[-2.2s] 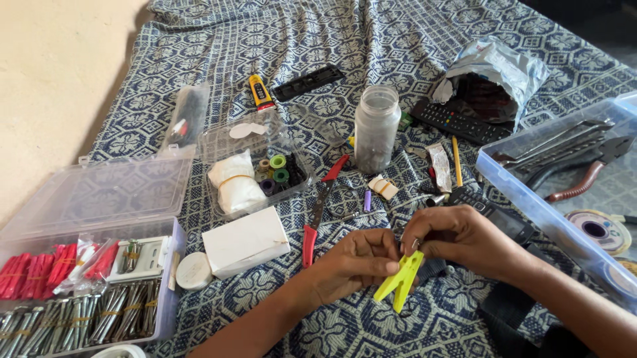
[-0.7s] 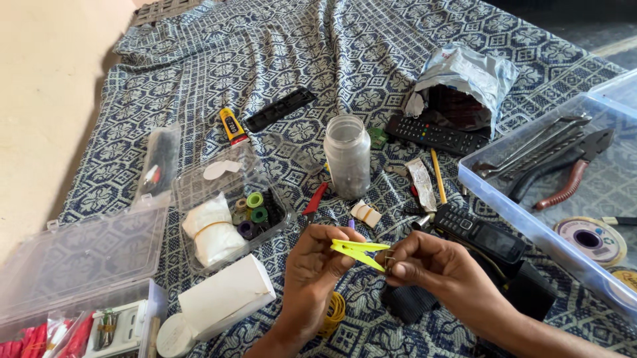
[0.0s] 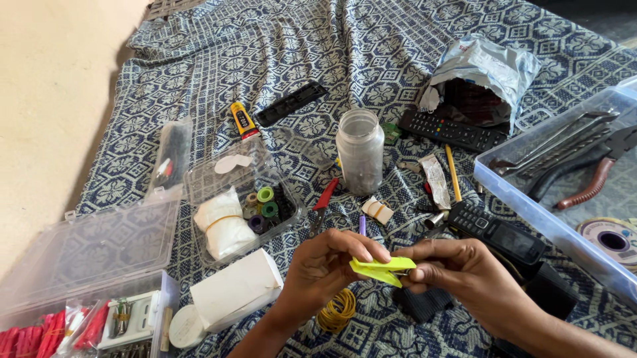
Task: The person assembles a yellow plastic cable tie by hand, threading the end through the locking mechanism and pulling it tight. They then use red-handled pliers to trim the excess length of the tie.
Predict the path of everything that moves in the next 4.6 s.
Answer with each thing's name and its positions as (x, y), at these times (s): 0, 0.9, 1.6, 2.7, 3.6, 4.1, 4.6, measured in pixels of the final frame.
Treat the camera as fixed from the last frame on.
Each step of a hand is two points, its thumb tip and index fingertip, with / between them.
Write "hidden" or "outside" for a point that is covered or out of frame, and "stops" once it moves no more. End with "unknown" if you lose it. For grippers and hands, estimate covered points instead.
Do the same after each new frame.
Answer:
yellow plastic clothespin: (382, 268) (386, 275) (395, 280) (391, 263) (392, 263) (392, 264) (394, 270)
left hand: (365, 271)/(363, 257) (370, 274)/(366, 257) (379, 277)/(382, 267) (368, 263)/(373, 253) (370, 268)/(375, 256) stops
right hand: (415, 271)/(400, 257) (410, 286)/(398, 272) (412, 287)/(400, 256) (412, 270)/(408, 251) (414, 261)/(406, 239) (412, 265)/(404, 250) (413, 276)/(406, 255)

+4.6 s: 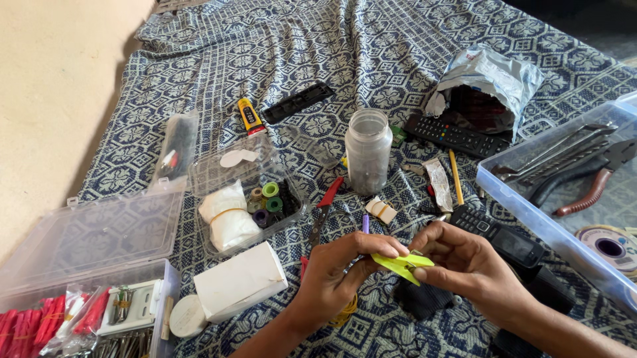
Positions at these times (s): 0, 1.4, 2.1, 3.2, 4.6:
left hand: (380, 265)/(389, 253) (398, 286)/(406, 266) (394, 276)/(395, 257) (396, 273)/(397, 257) (387, 270)/(392, 256)
right hand: (420, 273)/(413, 253) (423, 274)/(413, 262) (421, 274)/(415, 266) (417, 266)/(411, 261) (412, 272)/(397, 255)

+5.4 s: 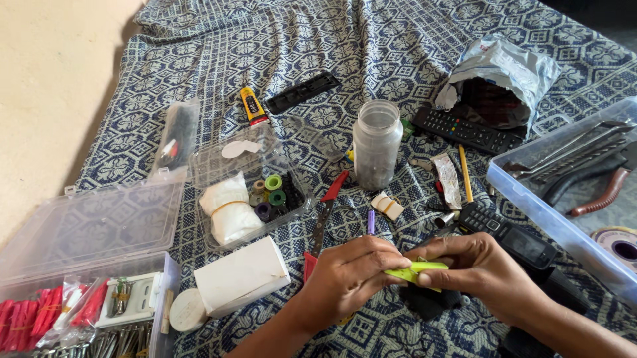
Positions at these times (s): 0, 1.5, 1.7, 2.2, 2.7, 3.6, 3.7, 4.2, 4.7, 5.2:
yellow plastic clothespin: (414, 271) (413, 264) (412, 266) (400, 263) (401, 269) (412, 276) (411, 275) (406, 275) (400, 267) (393, 268)
left hand: (401, 284)/(409, 264) (401, 279)/(406, 261) (399, 280)/(405, 262) (400, 273)/(402, 255) (400, 274)/(399, 259) (404, 285)/(406, 270) (403, 285)/(406, 270) (395, 283)/(401, 267) (395, 277)/(395, 258) (390, 274)/(391, 262)
right hand: (425, 278)/(410, 261) (419, 271)/(407, 256) (416, 270)/(405, 253) (417, 273)/(415, 251) (411, 272)/(409, 246) (418, 271)/(409, 248) (416, 273)/(403, 255) (416, 272)/(405, 259) (413, 273)/(410, 262) (405, 268)/(402, 255)

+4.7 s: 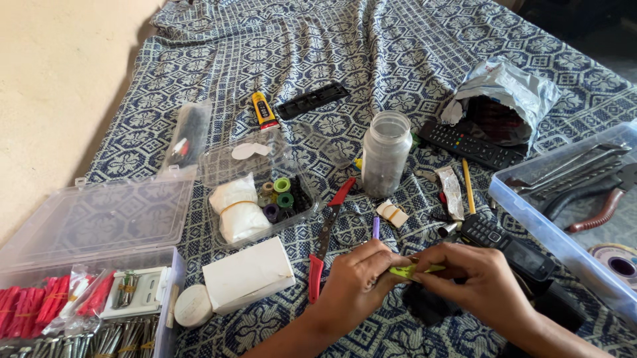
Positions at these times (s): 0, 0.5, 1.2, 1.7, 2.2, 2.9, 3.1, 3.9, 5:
yellow plastic clothespin: (410, 271) (403, 272) (412, 266) (406, 259) (408, 260) (405, 259) (412, 260) (417, 263) (404, 270)
left hand: (406, 281)/(407, 262) (401, 277)/(402, 266) (402, 275)/(407, 254) (395, 263)/(399, 241) (393, 263)/(398, 244) (393, 264)/(394, 242) (400, 272)/(404, 253) (405, 285)/(410, 262) (404, 286)/(390, 276)
right hand: (422, 278)/(419, 267) (414, 273)/(411, 261) (425, 265)/(418, 250) (432, 274)/(412, 243) (431, 274)/(413, 248) (431, 275)/(406, 242) (424, 266)/(413, 241) (423, 271)/(416, 258) (414, 275)/(416, 262)

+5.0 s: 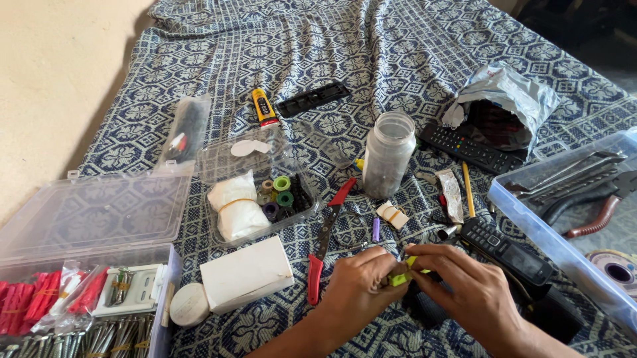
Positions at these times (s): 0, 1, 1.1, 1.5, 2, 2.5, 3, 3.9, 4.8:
yellow plastic clothespin: (407, 271) (415, 286) (415, 289) (405, 289) (405, 277) (404, 277) (429, 287) (432, 292) (427, 273)
left hand: (407, 288)/(393, 277) (411, 299)/(410, 281) (411, 302)/(411, 284) (410, 302)/(397, 288) (407, 293)/(399, 278) (409, 290)/(404, 274) (415, 305)/(423, 288) (405, 295)/(425, 279) (414, 283)/(422, 266)
right hand: (417, 277)/(419, 264) (427, 278)/(421, 271) (426, 280)/(421, 274) (422, 292)/(418, 278) (415, 281)/(414, 269) (428, 276)/(416, 268) (436, 293)/(429, 274) (434, 296)/(423, 279) (433, 296)/(420, 278)

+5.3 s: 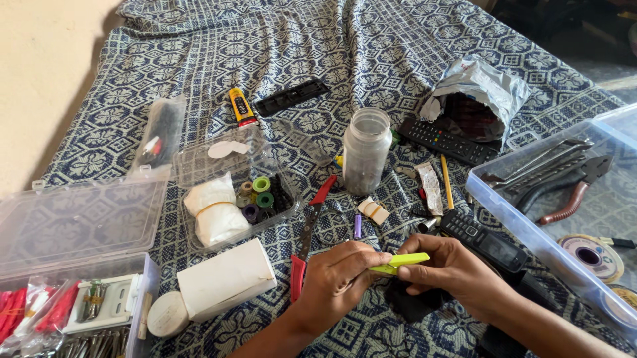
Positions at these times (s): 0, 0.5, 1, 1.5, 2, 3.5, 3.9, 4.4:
yellow plastic clothespin: (398, 263) (401, 262) (397, 254) (393, 254) (386, 264) (397, 291) (402, 268) (402, 251)
left hand: (383, 274)/(388, 256) (383, 272)/(389, 257) (379, 264)/(385, 249) (386, 270)/(382, 258) (389, 281)/(380, 267) (387, 294)/(393, 278) (391, 269)/(378, 243) (410, 289)/(392, 245)
right hand: (403, 269)/(399, 267) (400, 269)/(405, 268) (402, 259)/(397, 257) (398, 263)/(408, 247) (394, 268)/(400, 254) (400, 287)/(386, 264) (409, 265)/(386, 227) (419, 247)/(414, 234)

